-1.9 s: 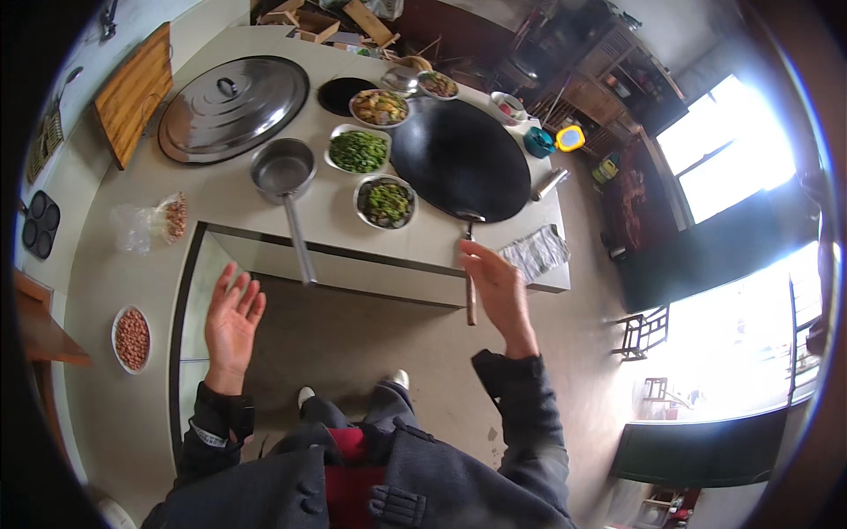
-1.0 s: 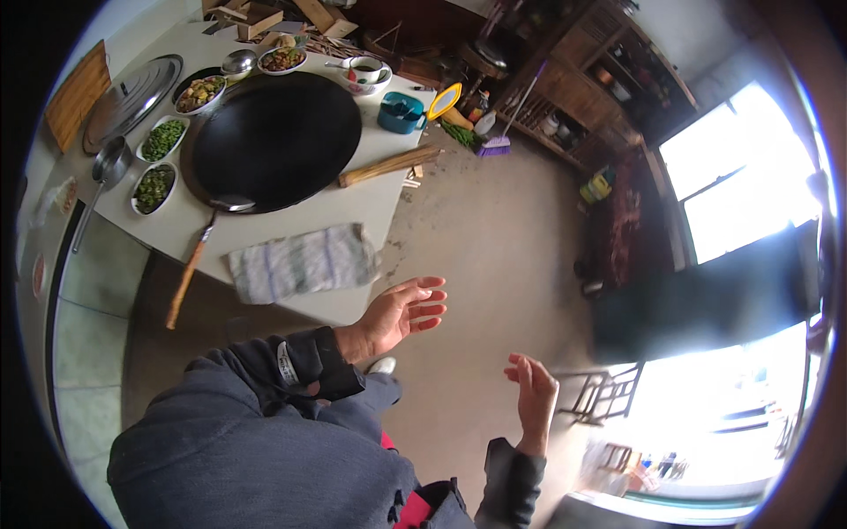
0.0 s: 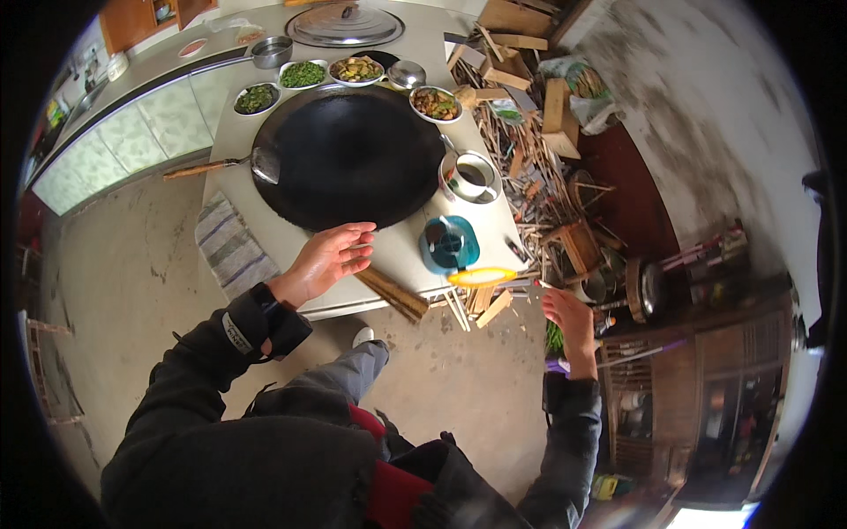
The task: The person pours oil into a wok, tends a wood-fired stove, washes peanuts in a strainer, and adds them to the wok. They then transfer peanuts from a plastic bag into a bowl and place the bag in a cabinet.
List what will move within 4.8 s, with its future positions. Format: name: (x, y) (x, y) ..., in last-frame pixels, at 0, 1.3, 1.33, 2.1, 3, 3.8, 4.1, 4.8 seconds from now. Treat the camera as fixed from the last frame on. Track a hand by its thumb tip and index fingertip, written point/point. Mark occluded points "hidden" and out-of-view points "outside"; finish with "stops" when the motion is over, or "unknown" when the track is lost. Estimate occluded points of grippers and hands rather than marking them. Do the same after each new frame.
white enamel oil mug: (470, 176) (470, 176) (470, 176) (469, 156) (389, 165) (393, 153) (395, 157) (459, 130)
left hand: (356, 232)/(371, 227) (397, 194)/(397, 197) (396, 194)/(397, 197) (368, 191)/(372, 192) (305, 230)/(311, 224) (304, 230)/(310, 222) (305, 229)/(312, 223) (365, 190)/(370, 186)
right hand: (554, 296)/(547, 291) (487, 189)/(482, 200) (487, 189)/(483, 200) (496, 160)/(494, 170) (392, 152)/(409, 158) (390, 144)/(412, 139) (395, 147)/(415, 147) (492, 133)/(491, 143)

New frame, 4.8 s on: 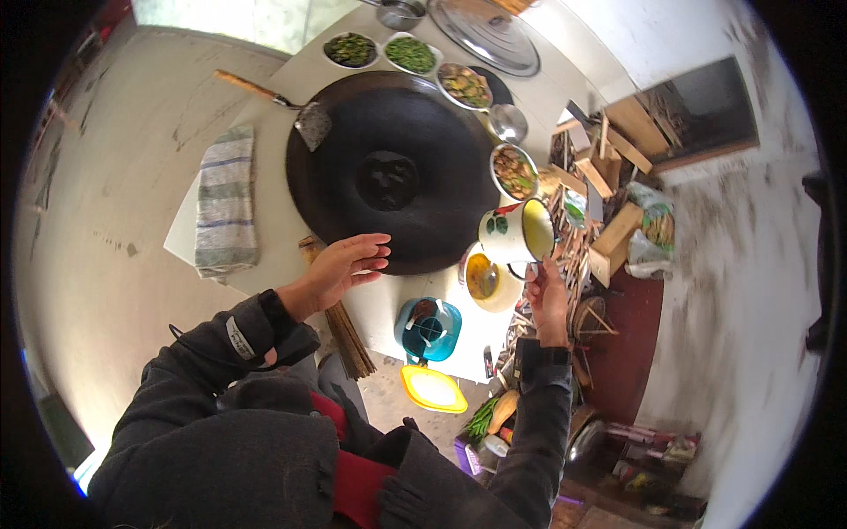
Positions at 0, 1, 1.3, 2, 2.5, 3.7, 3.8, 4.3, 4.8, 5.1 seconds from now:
white enamel oil mug: (517, 231) (493, 273) (493, 271) (493, 271) (493, 271) hidden hidden hidden hidden hidden
left hand: (377, 245)/(387, 238) (374, 247)/(384, 238) (439, 357)/(456, 317) (515, 452)/(514, 463) (558, 387)/(553, 383) (541, 374)/(534, 369) (535, 379)/(528, 374) (505, 364)/(501, 361) (511, 359)/(505, 354) (522, 349)/(519, 344)
right hand: (547, 257)/(538, 266) (502, 290)/(490, 301) (553, 375)/(548, 368) (501, 478)/(513, 466) (556, 427)/(556, 425) (574, 332)/(572, 328) (570, 329)/(568, 323) (539, 309)/(538, 295) (532, 303)/(530, 290) (541, 304)/(539, 292)

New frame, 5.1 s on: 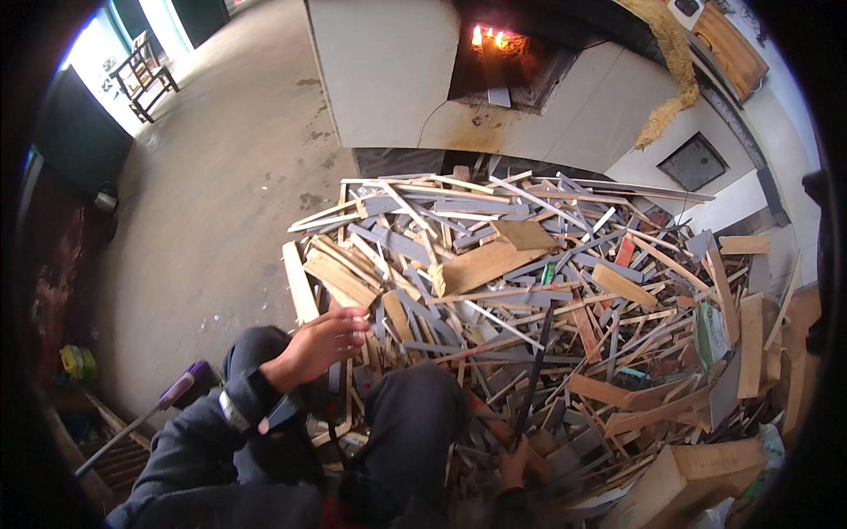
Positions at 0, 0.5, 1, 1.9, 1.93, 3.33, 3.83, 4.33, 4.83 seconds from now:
long iron fire tongs: (535, 377) (538, 374) (548, 275) (506, 200) (506, 196) (484, 130) (513, 176) (489, 260) (480, 270)
wide gray wood slat: (498, 87) (498, 87) (498, 87) (493, 64) (495, 64) hidden hidden hidden hidden
left hand: (347, 320)/(363, 313) (381, 291)/(395, 283) (372, 244)/(390, 242) (361, 234)/(377, 229) (362, 235)/(378, 230) (341, 249)/(354, 244) (357, 260)/(371, 253) (358, 255)/(371, 246) (349, 250)/(362, 241)
right hand: (500, 450)/(522, 436) (513, 468)/(518, 443) (540, 379)/(539, 346) (495, 273)/(500, 243) (495, 272)/(499, 242) (467, 144)/(472, 132) (507, 238)/(508, 215) (488, 298)/(486, 298) (474, 328)/(475, 312)

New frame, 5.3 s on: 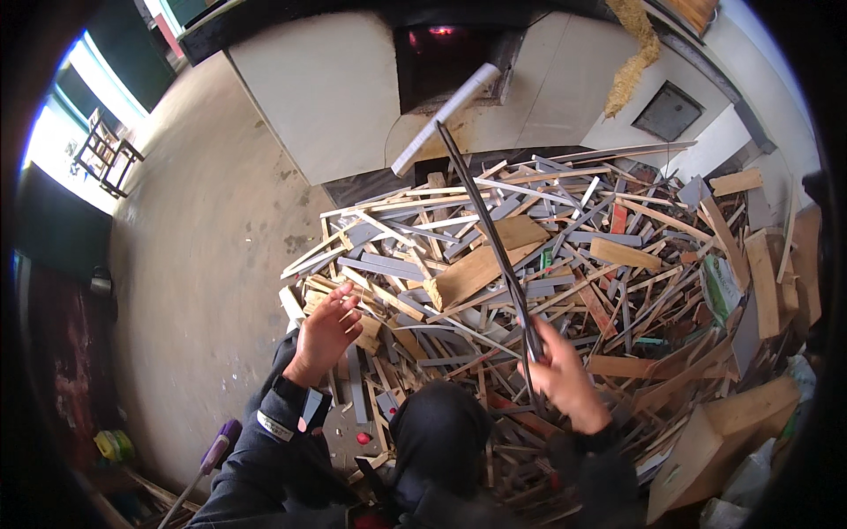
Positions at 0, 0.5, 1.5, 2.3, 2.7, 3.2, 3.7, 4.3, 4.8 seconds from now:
long iron fire tongs: (496, 245) (525, 155) (431, 89) (469, 300) (407, 295) (346, 304) hidden hidden hidden
narrow gray wood slat: (446, 119) (440, 78) hidden hidden hidden hidden hidden hidden hidden
left hand: (334, 299)/(348, 286) (322, 294)/(336, 280) (305, 274)/(318, 263) (326, 317)/(336, 299) (293, 334)/(307, 318) (250, 329)/(261, 319) (52, 348)/(59, 337) unknown
right hand: (524, 366)/(519, 321) (558, 233)/(544, 202) (418, 100)/(424, 94) (511, 373)/(505, 339) (461, 344)/(453, 317) (365, 338)/(360, 318) (75, 334)/(86, 332) unknown

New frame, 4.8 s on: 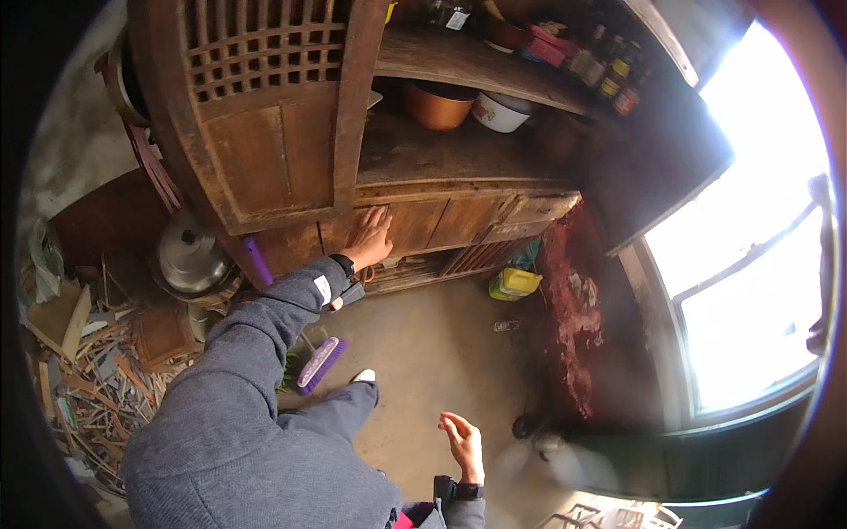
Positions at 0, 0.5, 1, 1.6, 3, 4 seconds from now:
small wooden cupboard door: (349, 231) (349, 231) (328, 247) (319, 262) (342, 247) (342, 247)
small wooden cupboard door: (441, 222) (441, 222) (427, 230) (456, 243) (505, 277) (505, 277)
long-handled metal mesh strainer: hidden hidden hidden hidden (425, 195) (467, 222)
left hand: (386, 241)/(387, 217) (374, 245)/(388, 212) (365, 259)/(356, 235) (363, 282)/(358, 264) (371, 246)/(369, 234) (427, 277)/(428, 275)
right hand: (445, 418)/(444, 414) (435, 272)/(431, 266) (387, 234)/(385, 220) (413, 283)/(410, 265) (409, 205)/(415, 200) (448, 286)/(453, 286)

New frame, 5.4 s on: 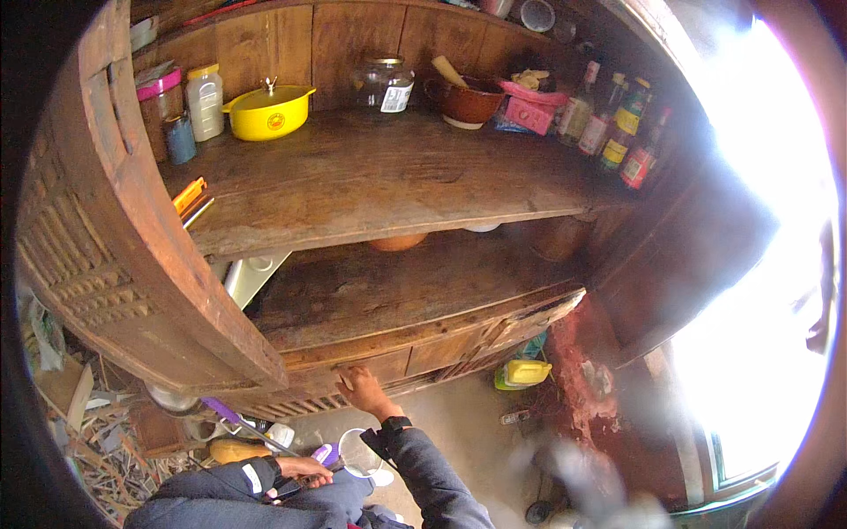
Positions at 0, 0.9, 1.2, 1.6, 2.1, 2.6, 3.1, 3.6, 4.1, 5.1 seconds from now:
long-handled metal mesh strainer: (340, 456) outside hidden hidden hidden hidden hidden hidden hidden hidden
left hand: (331, 475)/(329, 483) outside unknown
right hand: (336, 389)/(336, 369) outside unknown

